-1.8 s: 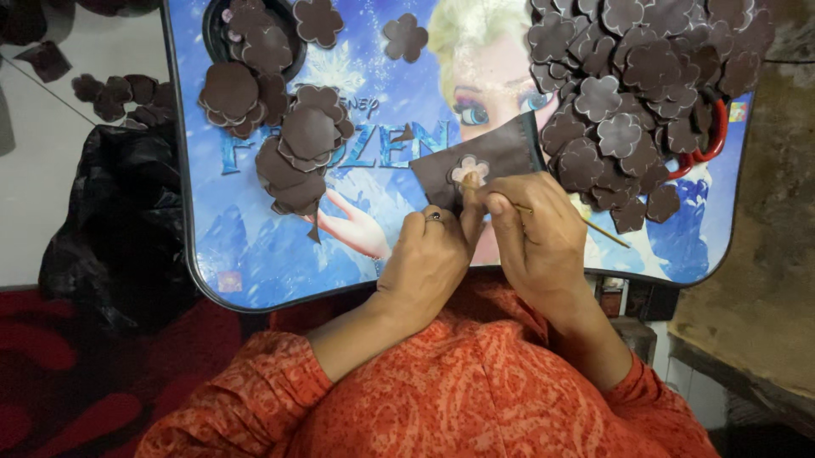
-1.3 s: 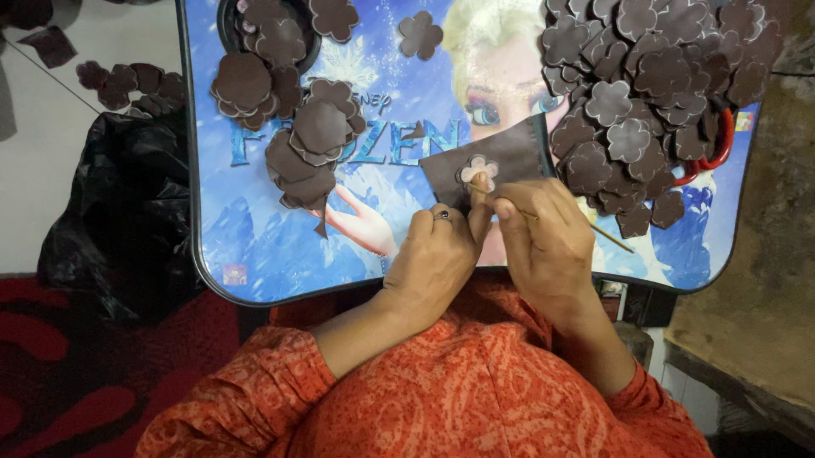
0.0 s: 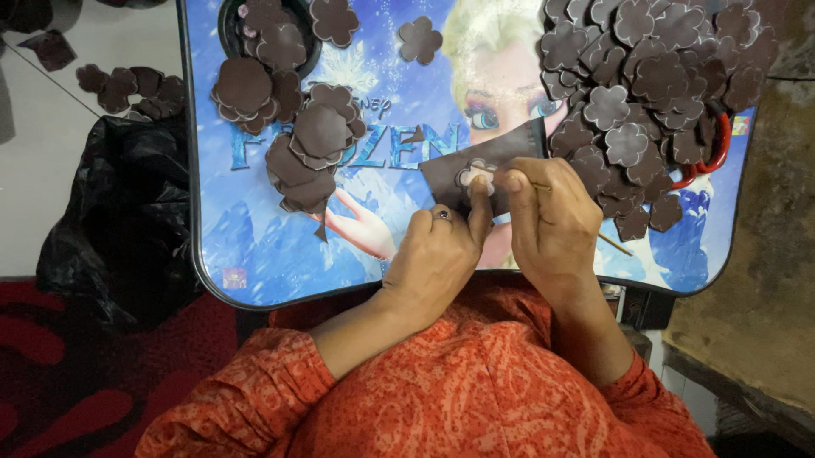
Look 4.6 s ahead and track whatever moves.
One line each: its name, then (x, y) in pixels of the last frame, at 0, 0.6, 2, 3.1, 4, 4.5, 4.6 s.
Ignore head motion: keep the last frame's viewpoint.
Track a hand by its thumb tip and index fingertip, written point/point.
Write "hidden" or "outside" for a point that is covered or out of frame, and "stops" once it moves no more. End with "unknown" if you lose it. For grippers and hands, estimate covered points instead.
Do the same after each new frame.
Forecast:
thin gold marking pen: (555, 209) (567, 215) (567, 220) (564, 222) (559, 224) stops
left hand: (459, 229)/(474, 179) (460, 228)/(477, 176) (462, 223)/(476, 178) (449, 212)/(479, 178) (453, 201)/(473, 182) stops
right hand: (513, 170)/(511, 171) (524, 176)/(527, 175) (531, 193)/(532, 196) (521, 204)/(520, 206) (512, 205)/(512, 208) (508, 197)/(509, 198) (507, 196)/(510, 195)

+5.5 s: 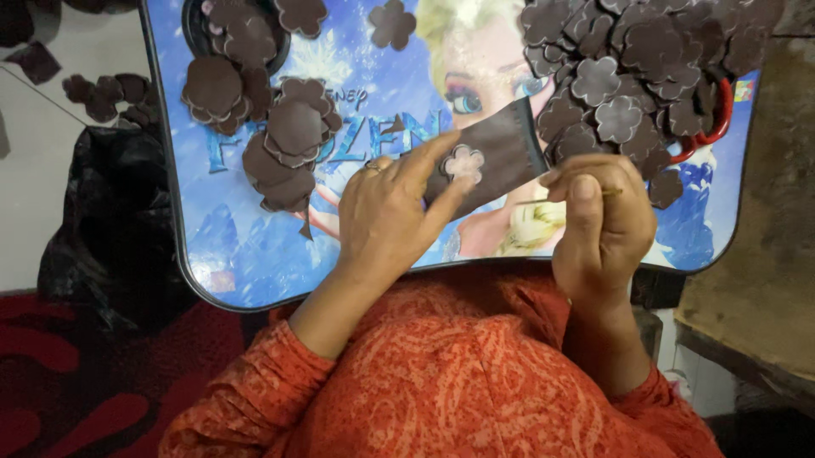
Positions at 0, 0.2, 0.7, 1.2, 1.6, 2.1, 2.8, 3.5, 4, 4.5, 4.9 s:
pale pink flower template: (463, 164) (468, 163) (478, 167) (417, 148) (441, 155) (469, 171) (463, 200) (509, 187) (491, 183) (463, 178) (480, 161)
thin gold marking pen: (586, 195) (591, 189) (580, 198) (581, 197) (586, 193) (729, 146) (564, 210) (585, 202) (578, 213) (566, 202) (564, 201)
small brown leather cutout: (461, 165) (461, 165) (461, 165) (454, 121) (455, 122) (672, 133) hidden hidden hidden hidden hidden
small brown leather cutout: hidden hidden hidden hidden hidden hidden (298, 135) (432, 184) (463, 182) (449, 183) (459, 176)
left hand: (463, 183)/(453, 145) (475, 185)/(454, 143) (460, 175)/(450, 167) (401, 159)/(393, 153) (419, 165)/(412, 157) (448, 177)/(445, 165) (325, 149)/(298, 118) (448, 180)/(444, 148) (448, 213)/(441, 158) (447, 207)/(445, 161) (444, 201)/(441, 153)
right hand: (588, 177)/(560, 196) (575, 172)/(547, 170) (525, 176)/(521, 162) (468, 142)/(490, 110) (476, 127)/(497, 103) (711, 121)/(741, 105) (477, 201)/(478, 188) (529, 184)/(531, 173) (508, 187)/(516, 155) (477, 179)/(480, 154) (498, 159)/(500, 136)

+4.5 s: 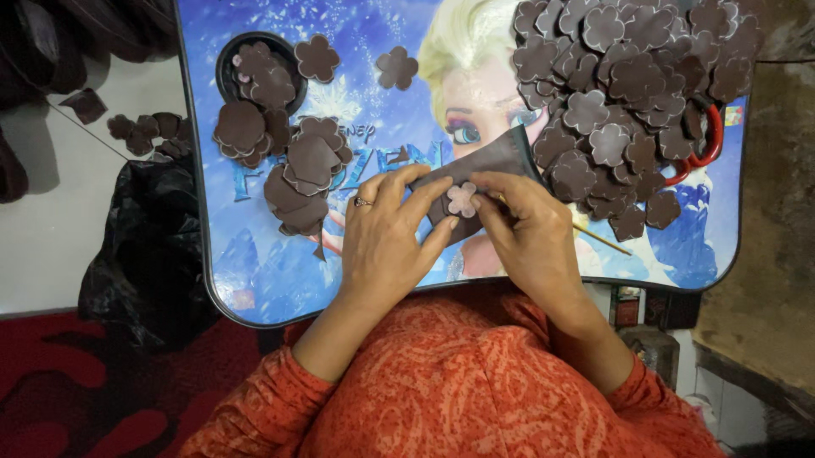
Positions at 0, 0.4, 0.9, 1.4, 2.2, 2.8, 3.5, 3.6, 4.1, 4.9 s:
pale pink flower template: (463, 198) (480, 183) (461, 193) (460, 193) (468, 194) stops
small brown leather cutout: (451, 204) (460, 197) (458, 196) (457, 197) (467, 197) stops
left hand: (450, 225)/(447, 183) (446, 220)/(443, 176) (445, 217)/(436, 183) (448, 213)/(436, 182) (457, 215)/(448, 185) (447, 208)/(449, 186) stops
right hand: (477, 199)/(479, 177) (496, 181)/(497, 160) (477, 191)/(469, 169) (470, 187)/(468, 170) (483, 213)/(489, 181) (482, 214)/(489, 182) (478, 217)/(488, 186) (479, 217)/(489, 186) (479, 217)/(487, 186) (494, 210)/(490, 185)

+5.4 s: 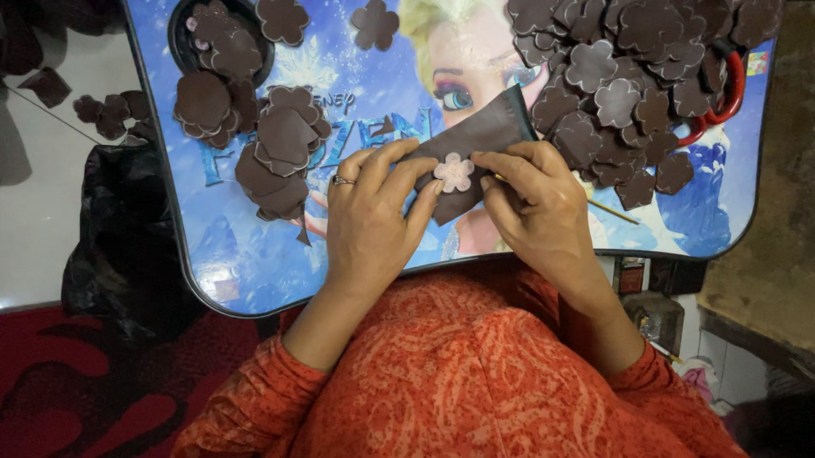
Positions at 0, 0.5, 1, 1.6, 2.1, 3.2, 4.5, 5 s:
pale pink flower template: (453, 172) (455, 173) (455, 173) (455, 173) (454, 173) (441, 173) stops
thin gold marking pen: (568, 195) (570, 195) (571, 196) (570, 196) (570, 196) (522, 204) (500, 198) (499, 195)
small brown leather cutout: (452, 176) (453, 175) (455, 175) (453, 176) (453, 175) (439, 176) stops
left hand: (436, 186)/(430, 164) (437, 184)/(431, 164) (438, 184)/(432, 166) (436, 182)/(430, 166) (437, 183)/(432, 160) (423, 227)/(439, 174) stops
right hand: (486, 182)/(480, 157) (488, 181)/(481, 156) (479, 187)/(482, 158) (471, 192)/(478, 157) (469, 193)/(479, 158) (448, 189)/(448, 186) (442, 171)/(443, 171) (441, 172)/(441, 172)

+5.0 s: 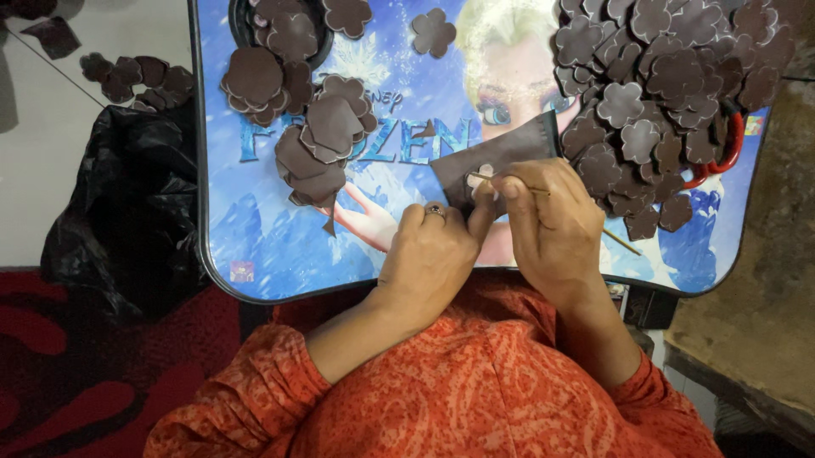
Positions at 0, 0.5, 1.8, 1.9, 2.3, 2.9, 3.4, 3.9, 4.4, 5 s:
thin gold marking pen: (560, 206) (571, 209) (574, 207) (573, 208) (581, 206) (582, 213) (581, 209) (581, 214) (580, 217) (576, 220)
left hand: (459, 229)/(479, 187) (465, 231)/(486, 179) (473, 221)/(492, 177) (472, 220)/(490, 176) (472, 219)/(497, 169) (475, 217)/(498, 169) (473, 220)/(497, 170) (474, 218)/(498, 171) (478, 214)/(499, 172) (487, 200)/(502, 177)
right hand: (506, 178)/(505, 179) (519, 173)/(521, 174) (539, 175)/(540, 179) (541, 177)/(538, 180) (556, 177)/(552, 182) (551, 187)/(547, 194) (554, 180)/(552, 185) (554, 185)/(552, 190) (542, 194)/(543, 197) (531, 205)/(532, 208)

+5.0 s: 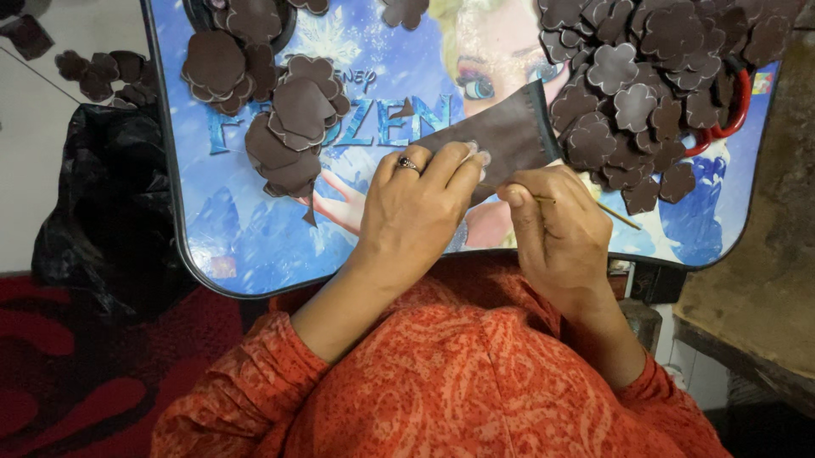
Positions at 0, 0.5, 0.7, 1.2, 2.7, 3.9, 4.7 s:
left hand: (467, 183)/(481, 157) (460, 175)/(475, 159) (459, 179)/(476, 157) (458, 176)/(477, 157) (452, 153)/(461, 159) (454, 148)/(466, 156) (482, 164)/(464, 164)
right hand: (511, 186)/(513, 188) (511, 182)/(510, 184) (513, 183)/(511, 186) (506, 181)/(507, 184) (507, 172)/(505, 175) (489, 176)/(489, 177) (534, 163)/(530, 169)

